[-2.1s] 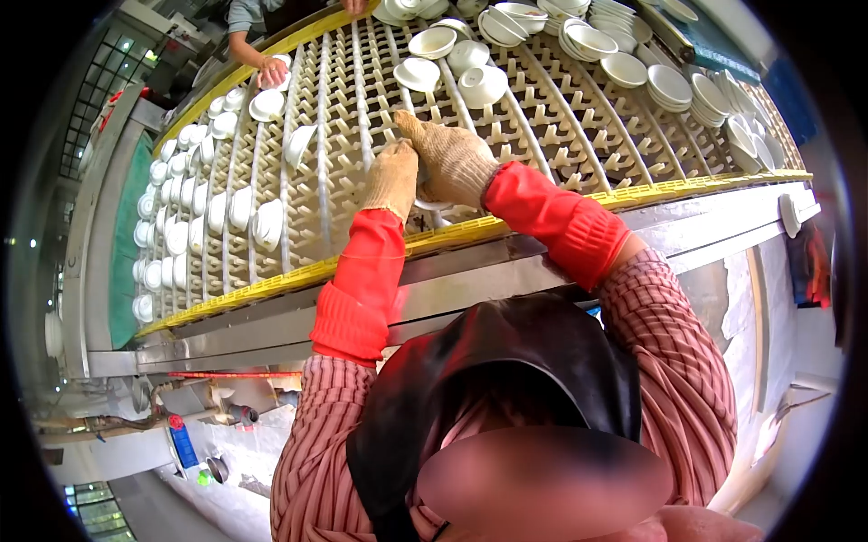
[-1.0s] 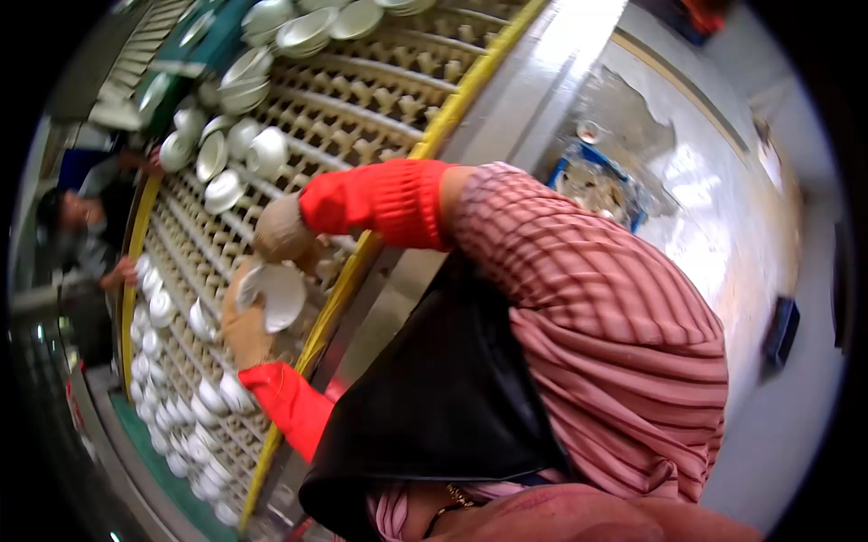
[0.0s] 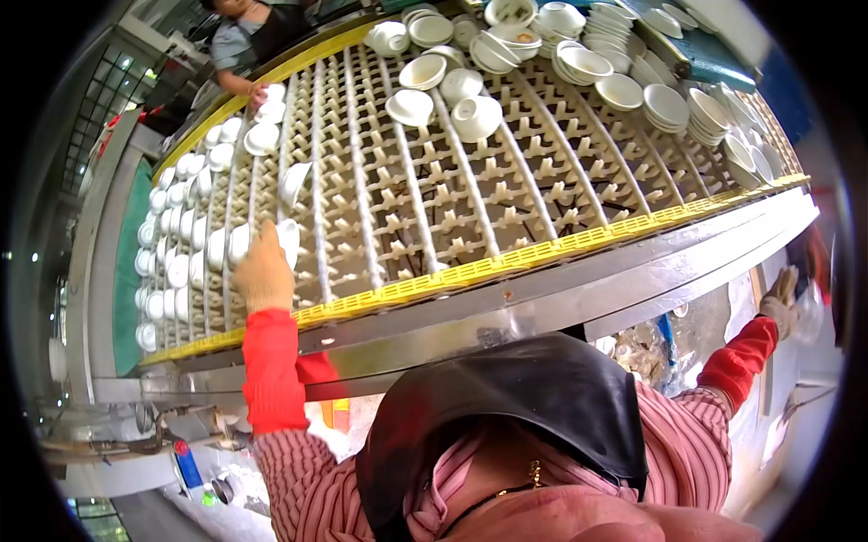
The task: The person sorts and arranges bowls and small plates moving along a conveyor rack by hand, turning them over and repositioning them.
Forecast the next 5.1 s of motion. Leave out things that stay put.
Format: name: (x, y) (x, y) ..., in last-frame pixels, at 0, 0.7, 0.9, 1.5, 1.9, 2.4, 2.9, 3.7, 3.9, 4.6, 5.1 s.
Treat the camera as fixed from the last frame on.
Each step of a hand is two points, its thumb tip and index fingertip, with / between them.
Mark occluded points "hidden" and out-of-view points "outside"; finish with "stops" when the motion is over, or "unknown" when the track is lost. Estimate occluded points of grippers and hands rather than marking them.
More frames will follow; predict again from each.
white bowl: (285, 244) (308, 255) stops
short stack of white bowls: (583, 62) (583, 62) (560, 62) (539, 79) (443, 126) (416, 142) (416, 142) (416, 142) (387, 171) (327, 207) (324, 199)
stack of white bowls: hidden hidden hidden (708, 115) (708, 115) (706, 114) (704, 113) (523, 79) (428, 75) (291, 156) (291, 156)
left hand: (286, 249)/(274, 226) (309, 188)/(285, 166) (289, 193)/(281, 168) (326, 225)/(305, 209) (396, 219)/(372, 168) (403, 233)/(393, 196) (419, 225)/(392, 196) (434, 209)/(406, 193) (432, 209)/(408, 207) (410, 209)/(396, 220) (347, 199)/(347, 202)
right hand: (798, 300)/(794, 276) (609, 65)/(595, 77) (597, 58)/(590, 72) (547, 71)/(541, 56) (455, 104)/(450, 90) (682, 62)/(696, 66) (702, 128)/(699, 123) (495, 82)/(488, 59) (423, 88)/(413, 71) (412, 179)/(402, 142) (435, 222)/(415, 183)

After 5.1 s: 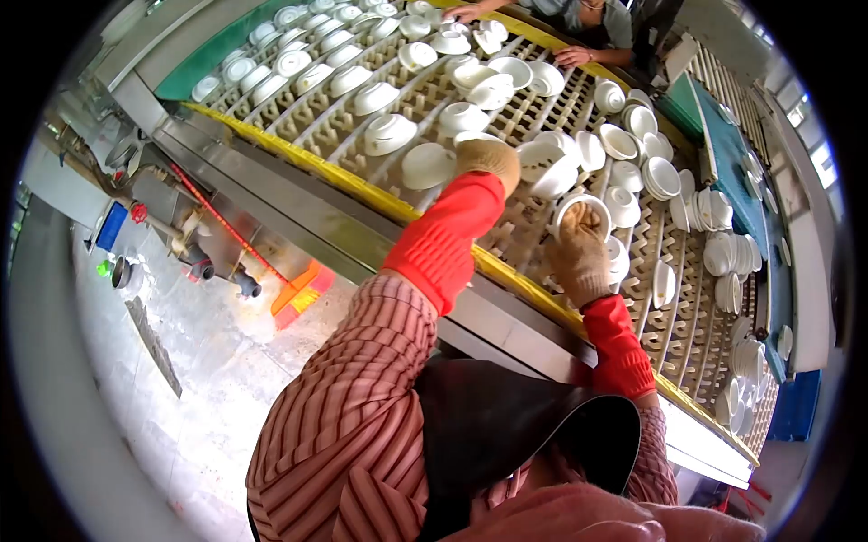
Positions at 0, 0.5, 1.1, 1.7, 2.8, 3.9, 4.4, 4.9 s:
short stack of white bowls: (472, 141) (345, 89) (304, 88) (304, 88) (304, 88) (304, 88) (304, 88) hidden
white bowl with pale stain: hidden hidden hidden hidden (461, 171) (461, 171) (465, 187) (330, 74)
left hand: (501, 163)/(495, 163) (330, 62)/(326, 65) (310, 116)/(288, 117) (323, 121)/(305, 124) (335, 116)/(321, 121) (447, 134)/(448, 106) (468, 170)/(470, 165) (322, 79)/(313, 73)
right hand: (551, 245)/(567, 209) (579, 220)/(580, 211) (421, 49)/(421, 35) (474, 106)/(476, 96) (470, 126)/(491, 125) (484, 145)/(502, 125) (499, 152)/(503, 129) (535, 170)/(542, 148)

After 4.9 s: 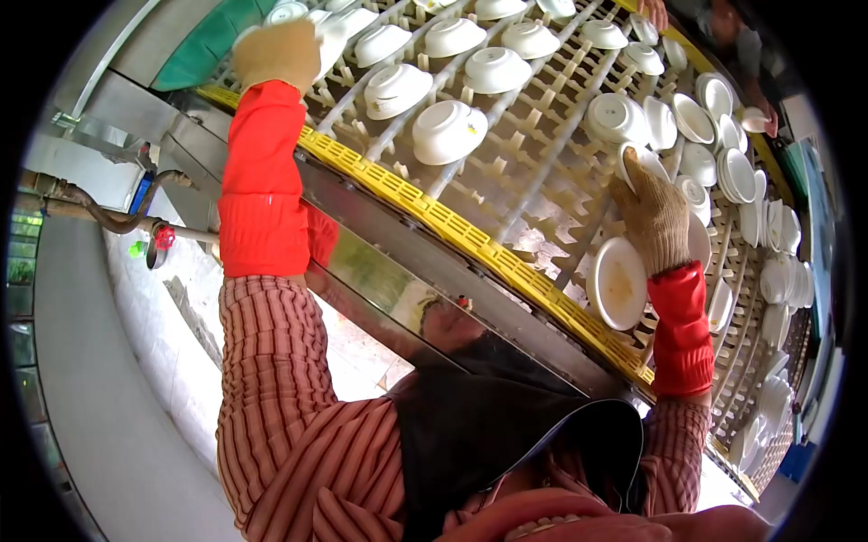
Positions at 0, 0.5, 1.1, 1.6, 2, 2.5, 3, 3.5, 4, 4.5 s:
white bowl with orange stain: (618, 283) (618, 283) (618, 283) (621, 295) (608, 278) (396, 83) (548, 127) stops
white bowl with food scraps: hidden (669, 245) (669, 245) (669, 245) (669, 245) (669, 245) (661, 253) (673, 268) stops
white bowl: hidden hidden (690, 191) (608, 119) (620, 143) (612, 141) (659, 175) (659, 175) (659, 175) (660, 192)
white bowl: hidden hidden hidden hidden hidden hidden (766, 212) (750, 184) (736, 244) (725, 254)
left hand: (319, 47)/(306, 39) (501, 143)/(506, 124) (584, 202)/(587, 161) (596, 319)/(623, 281) (627, 286)/(613, 269) (502, 86)/(473, 82) (585, 139)/(560, 116) (662, 272)/(686, 234) (675, 237)/(690, 184) (673, 234)/(680, 182)
right hand: (617, 188)/(628, 155) (630, 101)/(634, 76) (684, 195)/(710, 176) (600, 98)/(622, 94) (638, 129)/(632, 118) (650, 182)/(666, 164) (677, 257)/(670, 240) (744, 185)/(758, 181) (758, 226)/(756, 214) (728, 196)/(735, 192)

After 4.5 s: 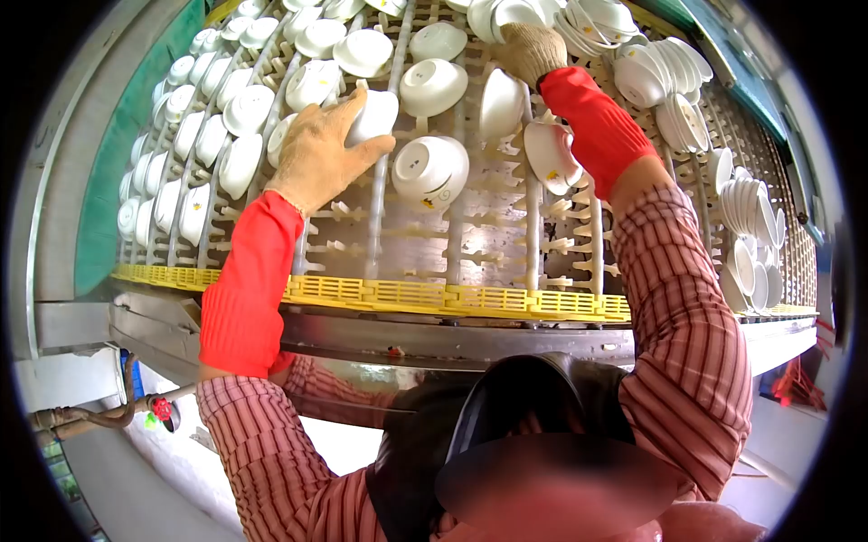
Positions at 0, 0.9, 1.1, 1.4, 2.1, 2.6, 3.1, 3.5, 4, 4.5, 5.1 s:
white bowl with crumbs: hidden hidden hidden hidden (654, 85) (653, 227) (602, 285) (602, 285) (563, 240) (234, 188) (303, 175)
left hand: (388, 143)/(366, 94) (395, 146)/(362, 91) (391, 157)/(368, 111) (540, 171)/(532, 118) (549, 201)/(537, 167) (564, 250)/(562, 206) (528, 226)/(521, 176) (585, 231)/(558, 190) (575, 280)/(547, 274) (215, 173)/(200, 178) (617, 259)/(624, 203)
right hand: (491, 49)/(505, 39) (510, 40)/(524, 19) (560, 45)/(577, 22) (625, 56)/(652, 39) (624, 89)/(638, 95) (642, 202)/(639, 198) (519, 125)/(507, 114) (699, 191)/(710, 169) (697, 206)/(699, 185) (739, 163)/(753, 138) (758, 222)/(758, 206)

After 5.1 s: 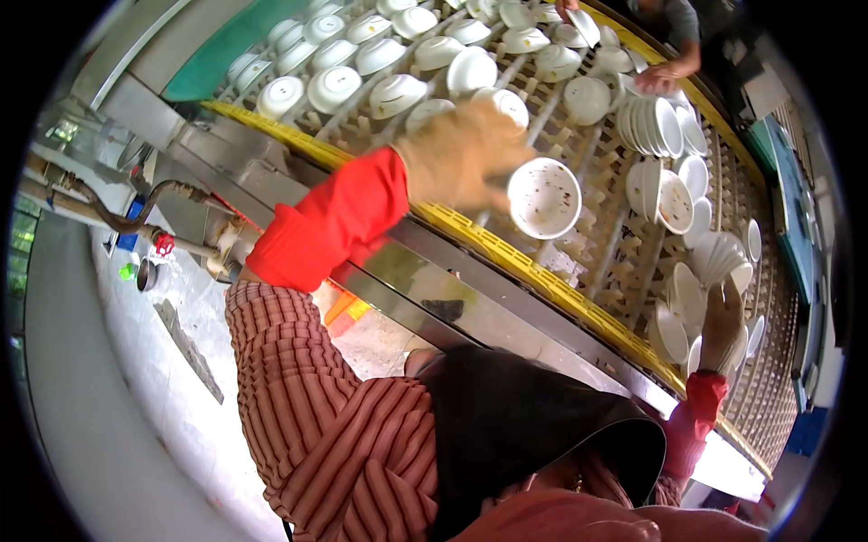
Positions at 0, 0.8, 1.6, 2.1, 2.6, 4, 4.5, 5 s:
white bowl with dark specks: (544, 198) (522, 165) (466, 156) stops
white bowl: hidden hidden (665, 220) (640, 166) (573, 140) (573, 140) (573, 140) hidden
shallow white dish: hidden hidden (671, 205) (671, 205) (670, 211) (583, 195) (572, 191) hidden
left hand: (500, 193)/(518, 150) (541, 159)/(540, 149) (470, 30)/(461, 30) (506, 66)/(485, 59) (635, 238)/(644, 212) (599, 186)/(591, 169) (672, 237)/(677, 214) (624, 128)/(597, 111)
right hand: (719, 285)/(727, 276) (628, 167)/(653, 130) (677, 193)/(679, 197) (671, 172)/(675, 149) (665, 202)/(681, 176) (744, 262)/(755, 241) (724, 285)/(745, 261) (707, 254)/(708, 249)

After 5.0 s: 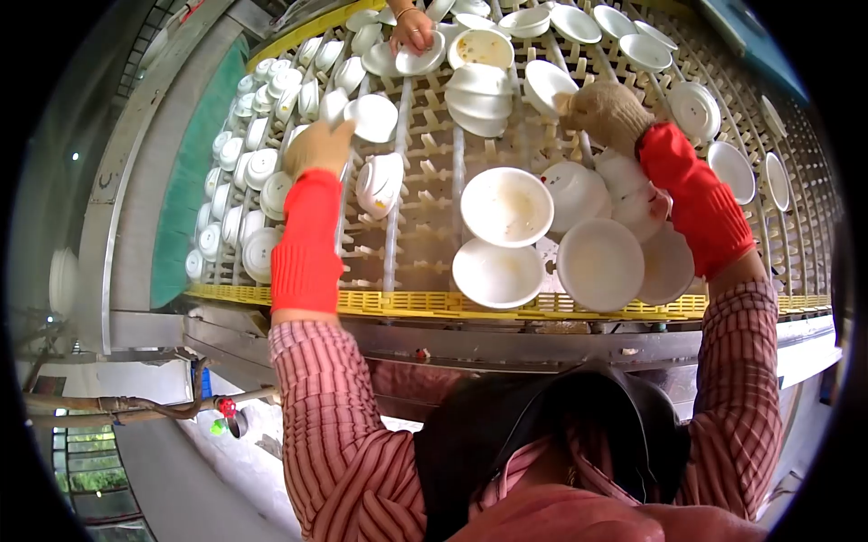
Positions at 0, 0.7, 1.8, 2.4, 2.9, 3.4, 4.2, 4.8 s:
small white dish: (551, 88) (539, 123) hidden hidden hidden hidden hidden hidden
white bowl with brown stain: (507, 206) (507, 206) (479, 274) (361, 259) (376, 191) hidden hidden hidden
white bowl: (498, 272) (498, 272) (506, 268) (414, 270) (424, 249) (424, 249) hidden hidden
white bowl: (665, 264) (665, 264) (654, 281) (670, 256) (643, 152) (492, 183) stops
left hand: (349, 117)/(334, 125) (398, 159)/(383, 146) (490, 291)/(474, 254) (370, 220)/(370, 206) (402, 214)/(371, 203) (352, 173)/(344, 132) (492, 68)/(451, 77) (420, 55)/(413, 41)
right hand: (568, 119)/(574, 112) (534, 124)/(517, 100) (643, 326)/(614, 228) (663, 304)/(666, 285) (681, 136)/(631, 127) (664, 186)/(660, 129) (618, 165)/(583, 120) (626, 120)/(608, 91)

